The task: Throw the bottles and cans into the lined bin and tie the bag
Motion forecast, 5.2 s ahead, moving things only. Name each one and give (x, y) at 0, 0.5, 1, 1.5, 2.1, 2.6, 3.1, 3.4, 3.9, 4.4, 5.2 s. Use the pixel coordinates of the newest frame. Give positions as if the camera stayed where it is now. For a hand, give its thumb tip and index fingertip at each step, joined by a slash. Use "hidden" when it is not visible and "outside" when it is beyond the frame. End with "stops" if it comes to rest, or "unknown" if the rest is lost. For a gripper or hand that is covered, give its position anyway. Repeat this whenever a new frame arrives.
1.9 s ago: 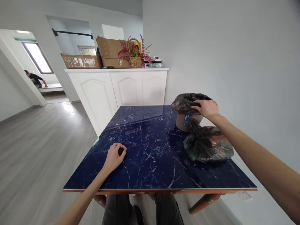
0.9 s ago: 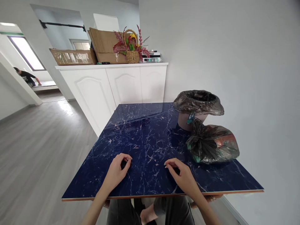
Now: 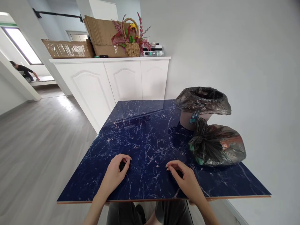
black plastic bag: (217, 145) (217, 145) (217, 145) (217, 145) (217, 145) (217, 145) (217, 145) (217, 145) (217, 145) (219, 144) (172, 150)
right hand: (170, 166)/(167, 167) (170, 166)/(167, 167) (170, 166)/(167, 167) (170, 166)/(167, 167) (170, 166)/(167, 167) (170, 166)/(167, 167) (171, 167)/(167, 166) (171, 167)/(167, 166) (175, 164)/(173, 158) (193, 151)/(195, 144) (156, 174)/(152, 169)

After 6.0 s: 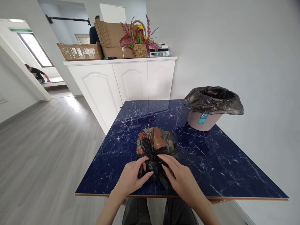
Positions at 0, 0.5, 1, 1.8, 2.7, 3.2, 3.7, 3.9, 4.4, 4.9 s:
black plastic bag: (156, 150) (158, 151) (157, 152) (161, 152) (160, 157) (163, 159) (160, 162) (160, 163) (163, 161) (163, 159)
left hand: (151, 171)/(149, 160) (148, 166)/(144, 166) (135, 153)/(133, 157) (131, 157)/(130, 159) (108, 168)/(111, 172) (153, 175)/(155, 182) (136, 169)/(134, 159) (137, 164)/(135, 159) (154, 158)/(150, 146) (156, 160)/(147, 158)
right hand: (165, 167)/(157, 157) (168, 167)/(164, 164) (182, 162)/(177, 159) (189, 163)/(189, 165) (194, 164)/(193, 165) (189, 167)/(192, 167) (187, 173)/(189, 169) (187, 173)/(189, 169) (189, 168)/(191, 164) (189, 168)/(191, 164)

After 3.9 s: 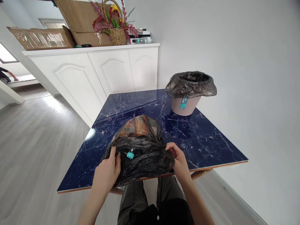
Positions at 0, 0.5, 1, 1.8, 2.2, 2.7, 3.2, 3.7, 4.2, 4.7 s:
black plastic bag: (139, 151) (140, 148) (140, 146) (142, 152) (138, 153) (138, 153) (138, 154) (137, 152) (141, 153) (145, 153)
clear plastic bottle with teal cap: (133, 148) (132, 148) (135, 148) hidden hidden (92, 123) (92, 122) (94, 124) stops
left hand: (119, 156)/(118, 152) (135, 147)/(131, 136) (138, 149)/(130, 149) unknown
right hand: (166, 156)/(168, 152) (167, 151)/(169, 148) (167, 151)/(169, 147) (168, 151)/(170, 147) (167, 151)/(170, 148) (167, 153)/(169, 149) (166, 154)/(168, 150) (166, 154)/(168, 150) (168, 151)/(170, 148) (173, 146)/(173, 148)

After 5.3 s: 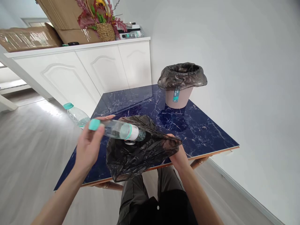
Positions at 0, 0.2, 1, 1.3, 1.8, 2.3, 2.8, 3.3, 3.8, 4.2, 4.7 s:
clear plastic bottle with teal cap: (120, 131) (86, 131) (72, 131) (71, 132) (68, 130) stops
orange soda can: hidden (131, 138) (131, 138) (131, 138) (131, 138) (131, 138) (132, 134) (129, 137) (128, 132) (131, 138) (130, 140)
left hand: (105, 124)/(107, 119) (66, 115)/(65, 117) (64, 115)/(61, 119) (67, 118)/(61, 120) (109, 140)/(112, 139) (132, 144)/(133, 135) (137, 138)/(131, 126) (134, 141)/(125, 130) (131, 136)/(122, 127) (135, 140)/(127, 131) (135, 146)/(127, 130)
right hand: (167, 137)/(166, 139) (165, 138)/(166, 140) (165, 139)/(165, 141) (165, 139)/(165, 141) (165, 139)/(165, 141) (164, 139)/(165, 141) (162, 141)/(165, 142) stops

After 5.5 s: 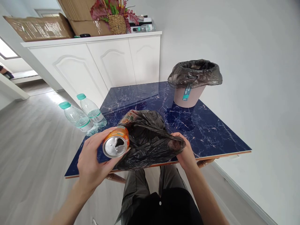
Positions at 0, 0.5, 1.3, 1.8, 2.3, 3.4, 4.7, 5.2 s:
black plastic bag: (147, 140) (145, 140) (144, 140) (145, 140) (143, 138) (144, 143) (146, 143) (142, 146)
orange soda can: (117, 141) (70, 143) (77, 139) stops
orange soda can: hidden (129, 119) (129, 119) (129, 119) hidden (77, 137) (101, 129) (101, 129)
left hand: (123, 147)/(113, 131) (76, 145)/(56, 140) (86, 141)/(63, 135) (144, 141)/(148, 131) (129, 127)/(124, 121) (86, 140)/(61, 125) (117, 151)/(120, 142) (103, 155)/(100, 146)
right hand: (171, 138)/(173, 139) (171, 139)/(173, 139) (170, 140)/(173, 139) (171, 138)/(173, 139) (171, 138)/(173, 138) (180, 135)/(180, 137) (176, 136)/(176, 139) (177, 158)/(181, 134)

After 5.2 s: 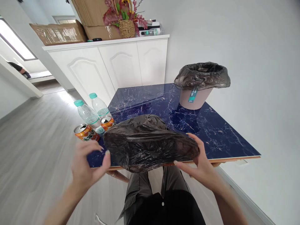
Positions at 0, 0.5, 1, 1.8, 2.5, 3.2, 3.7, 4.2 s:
black plastic bag: (148, 143) (155, 152) (138, 176) (145, 157) (155, 152) (159, 145) (160, 146) (158, 144)
left hand: (112, 149)/(110, 140) (130, 178)/(120, 179) (102, 171)/(105, 157) (124, 160)/(126, 145) (142, 147)/(142, 135) (149, 157)/(153, 142) (136, 163)/(145, 162) (133, 130)/(134, 135)
right hand: (182, 156)/(186, 134) (201, 155)/(203, 145) outside/(175, 203) (174, 136)/(176, 128) (179, 147)/(175, 133) (177, 144)/(174, 131) (180, 149)/(176, 135) (190, 155)/(183, 143)

